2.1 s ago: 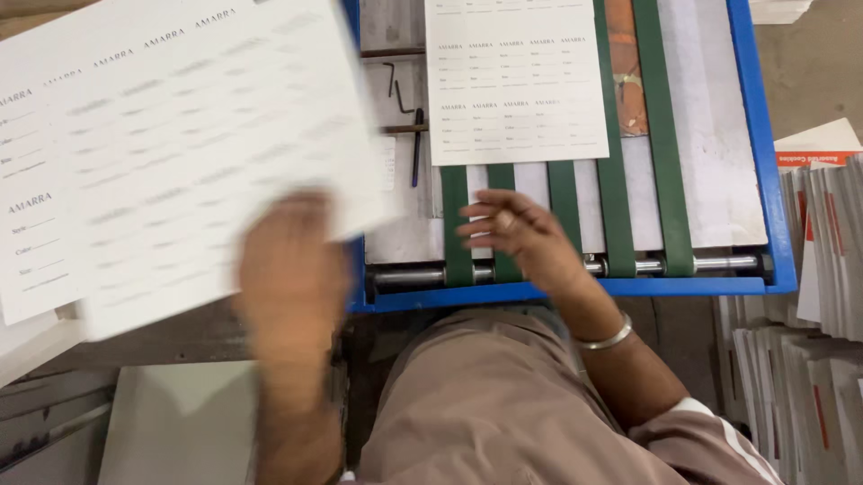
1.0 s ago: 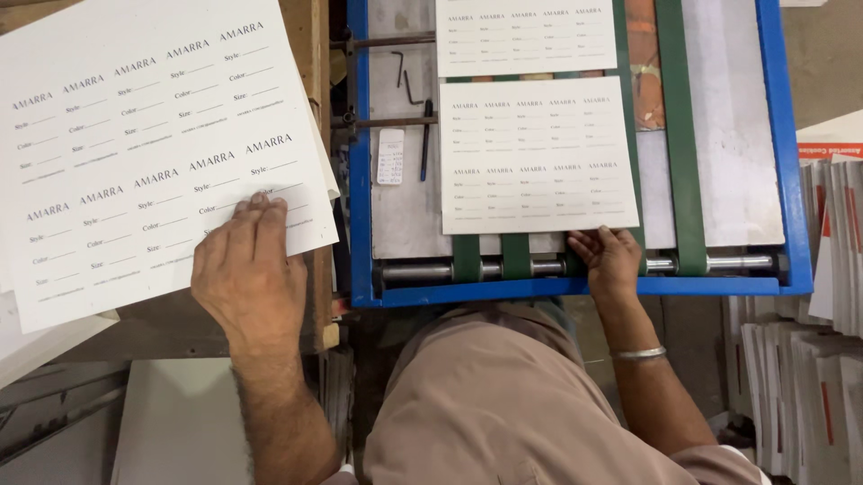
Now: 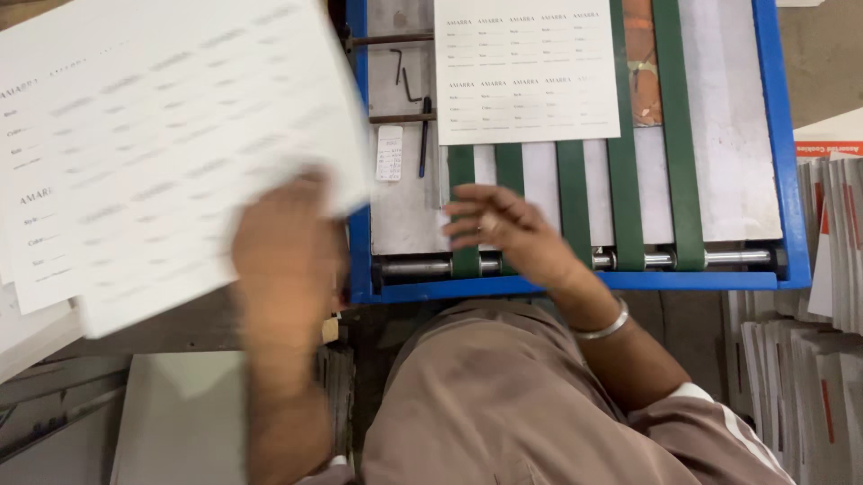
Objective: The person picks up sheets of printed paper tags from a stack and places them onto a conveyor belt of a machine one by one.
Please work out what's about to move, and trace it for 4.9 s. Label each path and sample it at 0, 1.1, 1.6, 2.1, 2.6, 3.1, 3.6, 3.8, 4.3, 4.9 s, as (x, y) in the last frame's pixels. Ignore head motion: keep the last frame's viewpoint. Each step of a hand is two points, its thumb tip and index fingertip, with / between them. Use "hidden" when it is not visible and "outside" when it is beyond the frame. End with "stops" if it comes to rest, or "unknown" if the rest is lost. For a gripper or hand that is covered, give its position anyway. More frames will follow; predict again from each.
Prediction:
white printed AMARRA tag sheet: (209, 155) (520, 130) (484, 82) (484, 82) (484, 82) hidden hidden hidden hidden hidden
white printed AMARRA tag sheet: (38, 155) (38, 155) (157, 153) (414, 125) (534, 168) (529, 129) (506, 86) stops
white printed AMARRA tag sheet: hidden hidden hidden (143, 149) (143, 149) (160, 150) (286, 144) (301, 145) (539, 155) (526, 138)
white printed AMARRA tag sheet: hidden hidden hidden hidden hidden hidden (72, 176) (72, 176) (72, 176) (160, 152)
left hand: (327, 216)/(322, 174) (268, 212)/(269, 200) (258, 226)/(246, 184) (365, 234)/(326, 186) (268, 209)/(263, 190) (289, 230)/(274, 201) (410, 236)/(398, 195) (431, 263)/(402, 208) (268, 212)/(263, 187) (281, 210)/(276, 190)
right hand: (485, 218)/(462, 198) (599, 190)/(591, 193) (538, 198)/(528, 189) (544, 178)/(533, 180) (609, 233)/(604, 229) (594, 191)/(584, 195) (462, 249)/(438, 228) (489, 189)/(471, 183) (612, 211)/(610, 208) (587, 196)/(578, 199)

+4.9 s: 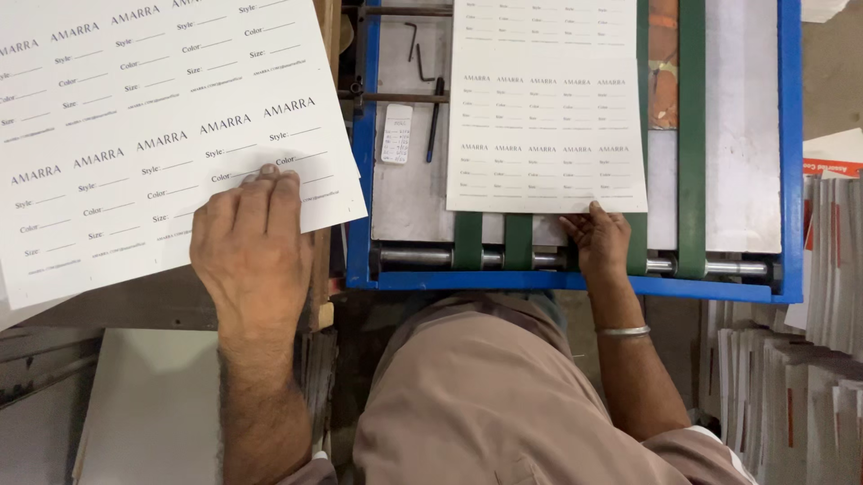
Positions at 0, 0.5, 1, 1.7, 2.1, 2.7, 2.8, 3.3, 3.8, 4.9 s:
white printed AMARRA tag sheet: (546, 136) (546, 26) (546, 26) (546, 26) (546, 26) hidden hidden hidden hidden hidden
white printed AMARRA tag sheet: (169, 124) (221, 135) (475, 104) (545, 161) (544, 130) (581, 75) (581, 75) (581, 75) (581, 75) hidden
white printed AMARRA tag sheet: hidden (168, 126) (168, 126) (168, 126) (180, 138) (345, 140) (378, 132) (551, 171) (544, 146) (521, 24)
white printed AMARRA tag sheet: hidden hidden hidden hidden hidden (107, 142) (107, 142) (107, 142) (172, 137) (271, 141)
left hand: (292, 195)/(289, 174) (306, 219)/(303, 174) (362, 214)/(321, 161) (283, 196)/(283, 185) (293, 227)/(286, 190) (455, 249)/(442, 195) (408, 240)/(381, 184) (281, 187)/(278, 172) (287, 203)/(285, 187) (440, 245)/(438, 193)
right hand: (597, 200)/(587, 202) (525, 213)/(509, 199) (583, 180)/(573, 176) (602, 230)/(594, 227) (599, 203)/(587, 206) (509, 205)/(491, 196) (551, 194)/(536, 184) (620, 233)/(619, 224) (604, 212)/(596, 213) (476, 226)/(457, 205)

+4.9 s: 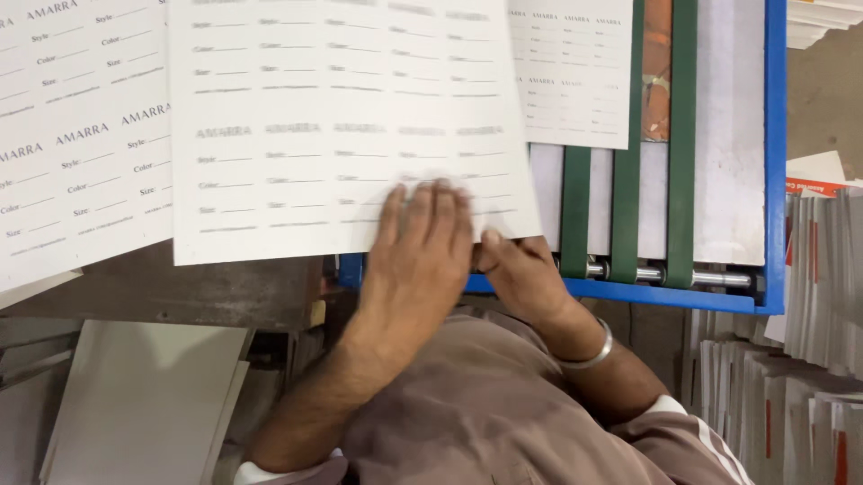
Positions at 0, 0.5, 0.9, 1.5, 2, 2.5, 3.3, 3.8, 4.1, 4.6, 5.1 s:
white printed AMARRA tag sheet: (351, 108) (555, 141) (549, 144) (578, 87) (578, 87) (578, 87) (578, 87) hidden hidden hidden hidden
white printed AMARRA tag sheet: (84, 128) (84, 128) (84, 128) (171, 107) (380, 111) (561, 171) (564, 21) stops
white printed AMARRA tag sheet: hidden hidden hidden hidden (110, 118) (110, 118) (188, 118) (356, 111) (540, 124) (546, 181) (541, 131)
left hand: (452, 242)/(456, 189) (287, 179)/(281, 137) (294, 174)/(296, 164) (255, 184)/(258, 149) (416, 228)/(386, 168) (303, 162)/(302, 146) (285, 197)/(279, 163) (467, 249)/(459, 187) (295, 163)/(287, 125) (304, 176)/(283, 140) (286, 178)/(278, 148)
right hand: (487, 226)/(469, 204) (621, 205)/(619, 207) (609, 217)/(605, 214) (576, 211)/(567, 202) (547, 186)/(540, 175) (626, 244)/(631, 233) (596, 213)/(589, 209) (517, 207)/(500, 197) (627, 194)/(629, 185) (607, 253)/(607, 243) (596, 209)/(585, 207)

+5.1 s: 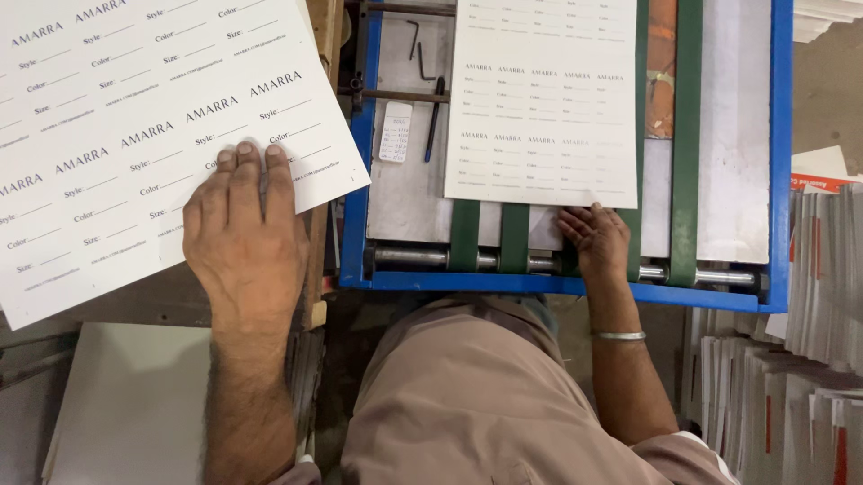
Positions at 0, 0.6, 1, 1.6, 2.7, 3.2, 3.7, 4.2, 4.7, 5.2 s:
white printed AMARRA tag sheet: (542, 128) (551, 29) (551, 29) (551, 29) hidden hidden hidden hidden hidden hidden
white printed AMARRA tag sheet: (164, 121) (332, 127) (569, 138) (548, 159) (573, 38) (573, 38) (573, 38) hidden hidden hidden
white printed AMARRA tag sheet: hidden (148, 111) (148, 111) (148, 111) (389, 118) (576, 180) (574, 145) (595, 98) stops
white printed AMARRA tag sheet: hidden hidden hidden hidden (115, 105) (115, 105) (172, 112) (167, 114) (361, 122) (572, 151)
left hand: (280, 186)/(270, 156) (485, 248)/(463, 179) (295, 157)/(248, 115) (282, 169)/(283, 178) (469, 248)/(447, 197) (294, 177)/(287, 157) (283, 178)/(283, 175) (281, 223)/(271, 178) (484, 258)/(481, 196) (279, 177)/(278, 141)
right hand: (599, 207)/(588, 204) (512, 199)/(496, 190) (645, 205)/(646, 189) (612, 231)/(609, 222) (545, 185)/(536, 190) (629, 250)/(627, 244) (606, 216)/(598, 212) (588, 221)/(576, 216) (521, 198)/(498, 182) (639, 214)/(637, 220)

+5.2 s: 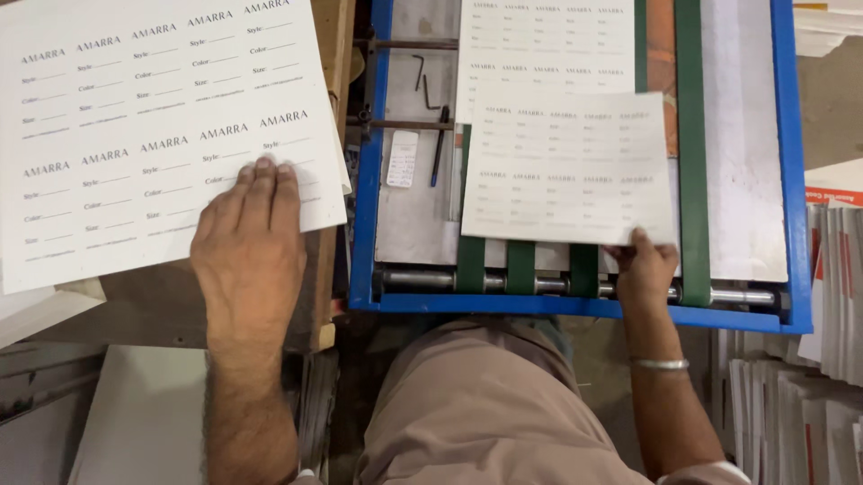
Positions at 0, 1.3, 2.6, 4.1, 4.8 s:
white printed AMARRA tag sheet: (569, 168) (542, 103) (542, 103) hidden hidden
white printed AMARRA tag sheet: (162, 132) (280, 145) (549, 155) (512, 48) (512, 48)
white printed AMARRA tag sheet: hidden (54, 173) (185, 157) (552, 191) (538, 140)
left hand: (282, 204)/(280, 171) (403, 238)/(407, 185) (300, 221)/(294, 202) (297, 222)/(300, 201) (279, 236)/(264, 201)
right hand: (641, 228)/(640, 234) (518, 242)/(496, 217) (617, 215)/(610, 206) (621, 252)/(621, 250) (600, 217)/(593, 215)

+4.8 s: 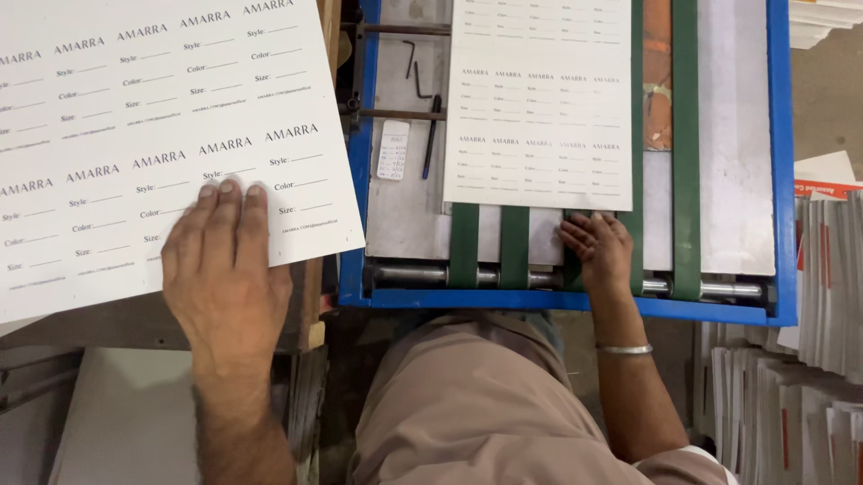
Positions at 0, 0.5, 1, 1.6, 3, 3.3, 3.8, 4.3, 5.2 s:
white printed AMARRA tag sheet: (539, 131) (545, 34) (545, 34) (545, 34) hidden hidden hidden hidden hidden
white printed AMARRA tag sheet: (164, 145) (338, 133) (565, 140) (550, 157) (540, 50) (540, 50) (540, 50) hidden hidden
white printed AMARRA tag sheet: hidden (155, 122) (155, 122) (155, 122) (570, 168) (563, 196) (550, 138) (561, 98) (561, 98)
white printed AMARRA tag sheet: hidden hidden hidden hidden (155, 125) (155, 125) (155, 125) (139, 118) (560, 158)
left hand: (272, 227)/(255, 189) (466, 260)/(447, 191) (282, 198)/(277, 159) (294, 194)/(288, 188) outside (475, 407)/(465, 372) (272, 189)/(268, 183) (230, 194)/(227, 149) (275, 187)/(271, 158)
right hand: (598, 213)/(592, 209) (496, 226)/(476, 205) (633, 203)/(633, 203) (611, 221)/(607, 214) (641, 230)/(645, 218) (631, 267)/(632, 257) (612, 203)/(608, 197) (585, 205)/(576, 197) (630, 219)/(629, 210)

